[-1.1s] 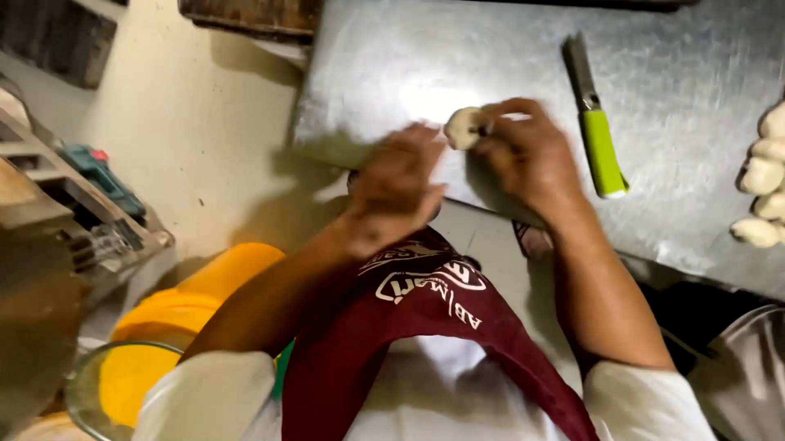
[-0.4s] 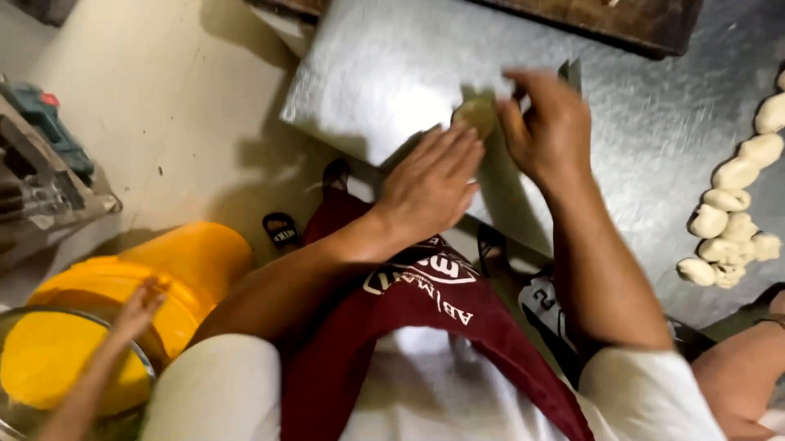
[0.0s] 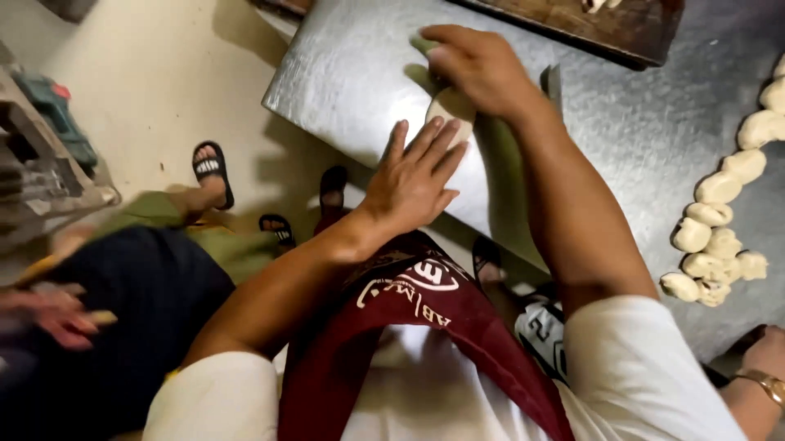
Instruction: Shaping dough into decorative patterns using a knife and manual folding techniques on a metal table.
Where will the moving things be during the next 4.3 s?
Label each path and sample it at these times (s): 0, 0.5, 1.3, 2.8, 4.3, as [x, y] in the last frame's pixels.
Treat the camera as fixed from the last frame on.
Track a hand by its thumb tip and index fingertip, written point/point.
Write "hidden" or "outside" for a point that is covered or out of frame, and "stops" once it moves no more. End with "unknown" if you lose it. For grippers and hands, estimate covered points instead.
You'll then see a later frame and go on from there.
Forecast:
piece of pale dough: [450, 114] [468, 124] [455, 117] [441, 98] [565, 79]
green-handled knife: [553, 92] [560, 201] [485, 172] [575, 114] hidden
left hand: [461, 192]/[466, 141] [454, 163]/[449, 103] [439, 165]/[435, 132] [431, 161]/[416, 151] [577, 55]/[584, 33]
right hand: [429, 71]/[429, 43] [528, 228]/[543, 163] [474, 238]/[486, 179] [434, 173]/[436, 163] [572, 107]/[589, 88]

